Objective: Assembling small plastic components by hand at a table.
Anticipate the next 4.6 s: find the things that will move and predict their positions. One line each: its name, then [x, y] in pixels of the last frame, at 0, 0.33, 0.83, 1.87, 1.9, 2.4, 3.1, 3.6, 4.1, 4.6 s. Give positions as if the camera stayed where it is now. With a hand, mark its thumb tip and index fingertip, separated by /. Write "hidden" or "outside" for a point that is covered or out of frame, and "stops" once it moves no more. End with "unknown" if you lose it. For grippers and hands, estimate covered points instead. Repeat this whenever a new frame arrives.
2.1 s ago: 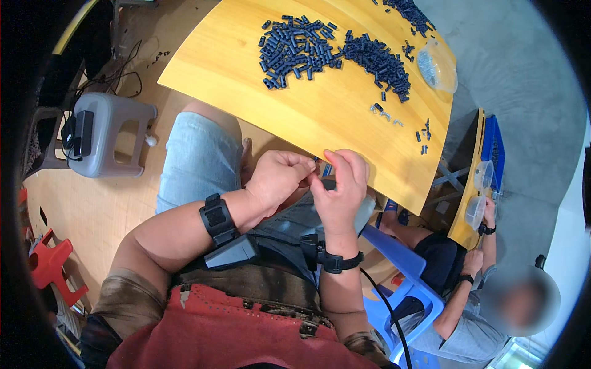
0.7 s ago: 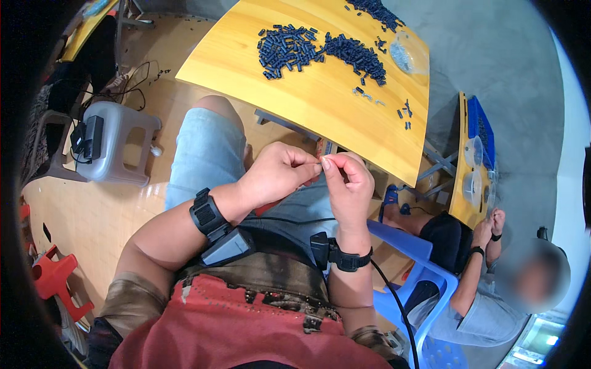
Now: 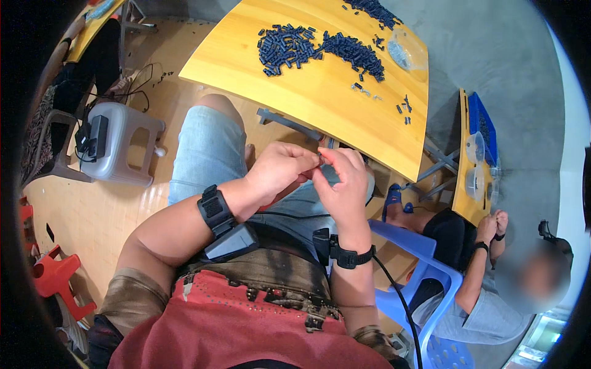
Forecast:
small black plastic component: [320, 159] [317, 144] [315, 135] [315, 139] [315, 138] [317, 139] [316, 142] [324, 159] hidden hidden
left hand: [315, 158]/[320, 166] [313, 145]/[318, 153] [311, 138]/[317, 144] [309, 137]/[314, 148] [309, 137]/[314, 148] [312, 138]/[318, 145] [310, 140]/[315, 148] [310, 149]/[314, 164] [250, 147]/[256, 152] [249, 147]/[255, 150]
right hand: [317, 174]/[322, 155] [314, 158]/[321, 139] [315, 149]/[324, 134] [316, 147]/[324, 130] [316, 148]/[323, 130] [317, 147]/[323, 129] [313, 153]/[319, 137] [320, 168]/[331, 157] [368, 193]/[373, 194] [382, 189]/[381, 187]

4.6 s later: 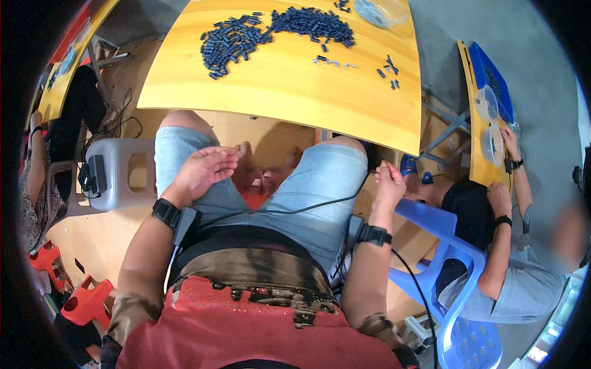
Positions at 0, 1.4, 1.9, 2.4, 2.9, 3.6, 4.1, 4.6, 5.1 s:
left hand: [221, 153]/[231, 153] [205, 231]/[222, 211] [166, 284]/[187, 271] [170, 286]/[194, 261] [161, 283]/[178, 260] [145, 271]/[166, 254] [187, 251]/[200, 234] [159, 263]/[170, 248] [174, 223]/[189, 212]
right hand: [382, 165]/[382, 163] [207, 268]/[199, 263] [278, 205]/[273, 193] [292, 158]/[293, 153] [332, 90]/[333, 90] [342, 81]/[343, 83] [323, 69]/[324, 68] [330, 75]/[333, 74] [326, 79]/[325, 80]

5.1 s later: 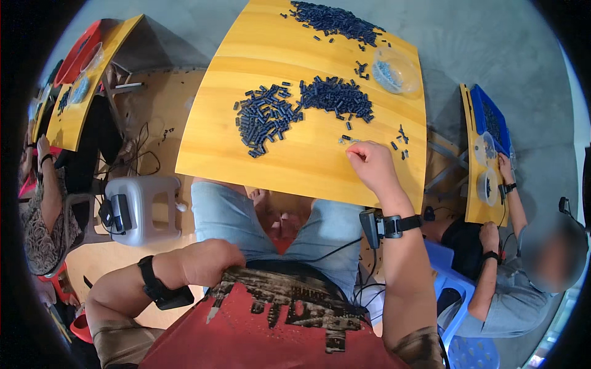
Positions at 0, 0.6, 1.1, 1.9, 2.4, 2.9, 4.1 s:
small black plastic sleeve: [348, 125] [348, 125] [348, 125] [313, 189] [308, 221] [301, 234] [307, 250]
left hand: [228, 279]/[239, 271] [282, 200]/[284, 196] [264, 174]/[268, 173] [296, 196]/[301, 191] [298, 219]/[304, 215] [291, 231]/[295, 226] [296, 239]/[302, 244]
right hand: [351, 157]/[350, 156] [341, 119]/[343, 116] [348, 129]/[352, 129] [315, 192]/[315, 185] [310, 222]/[311, 212] [307, 235]/[310, 225] [307, 253]/[306, 240]

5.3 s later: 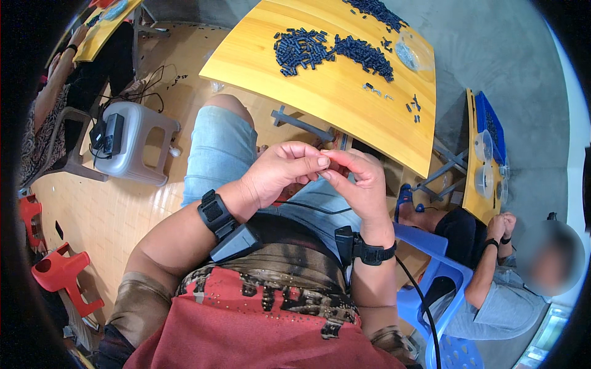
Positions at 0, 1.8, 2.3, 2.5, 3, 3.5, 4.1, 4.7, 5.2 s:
small black plastic sleeve: hidden [304, 142] [311, 126] [312, 128] [315, 127] [316, 131] [319, 151] [319, 171] [317, 174]
tiny silver metal insert: hidden hidden hidden hidden hidden [338, 103] [325, 152] [324, 170] [321, 174]
left hand: [320, 162]/[323, 165] [298, 141]/[302, 146] [304, 125]/[306, 131] [305, 125]/[308, 132] [306, 126]/[309, 131] [311, 131]/[313, 136] [313, 152]/[317, 154] [312, 175]/[314, 175] [314, 177]/[313, 177]
right hand: [324, 175]/[323, 156] [318, 144]/[319, 135] [359, 79]/[361, 79] [357, 73]/[358, 73] [354, 73]/[356, 74] [342, 109]/[344, 108] [330, 156]/[332, 151] [328, 174]/[334, 171] [328, 179]/[332, 178]

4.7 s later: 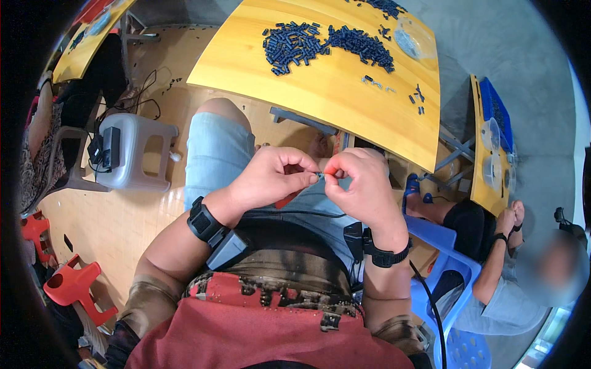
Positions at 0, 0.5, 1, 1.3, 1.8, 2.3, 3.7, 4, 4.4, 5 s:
small black plastic sleeve: [319, 175] [316, 179] [317, 158] [319, 158] [309, 155] [300, 152] [301, 148] [301, 148] [303, 149] [306, 149]
left hand: [311, 181]/[313, 180] [313, 183]/[313, 183] [307, 158]/[311, 160] [310, 157]/[316, 161] [307, 160]/[313, 164] [300, 152]/[305, 155] [294, 148]/[299, 151] [293, 149]/[298, 150] [294, 149]/[300, 152] [298, 149]/[304, 152]
right hand: [328, 179]/[334, 176] [328, 184]/[332, 183] [322, 173]/[325, 155] [314, 172]/[319, 150] [312, 174]/[314, 155] [474, 312]/[373, 319] [489, 336]/[482, 212] [470, 310]/[528, 180] [494, 300]/[492, 208] [443, 260]/[377, 233]

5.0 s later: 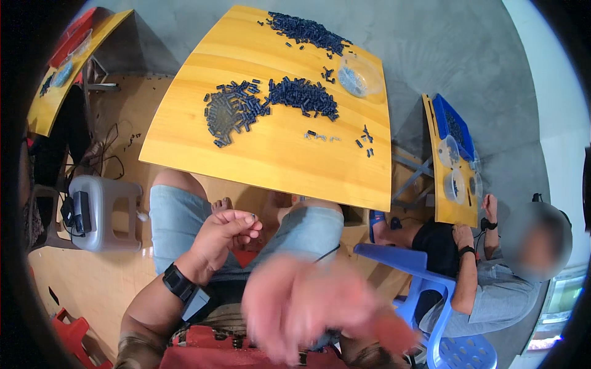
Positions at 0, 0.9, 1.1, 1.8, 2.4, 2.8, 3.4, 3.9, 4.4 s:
small black plastic sleeve: [255, 218] [254, 217] [253, 216] [255, 222] [254, 226] [260, 232] [259, 232] [264, 234] [271, 242]
small black plastic pin: hidden hidden hidden hidden hidden [264, 240] [264, 235] [277, 235] [277, 239]
left hand: [247, 219]/[253, 220] [246, 217]/[252, 219] [246, 216]/[251, 218] [248, 223]/[253, 225] [247, 227]/[253, 228] [253, 233]/[257, 233] [254, 235]/[255, 233] [257, 238]/[260, 235] [264, 247]/[269, 244]
right hand: [367, 334]/[293, 335] [316, 121]/[316, 117] [315, 121]/[314, 117] [320, 127]/[322, 123] [265, 237]/[267, 231] [264, 244]/[267, 231] [264, 242]/[265, 236] [279, 239]/[276, 230] [282, 242]/[279, 234]

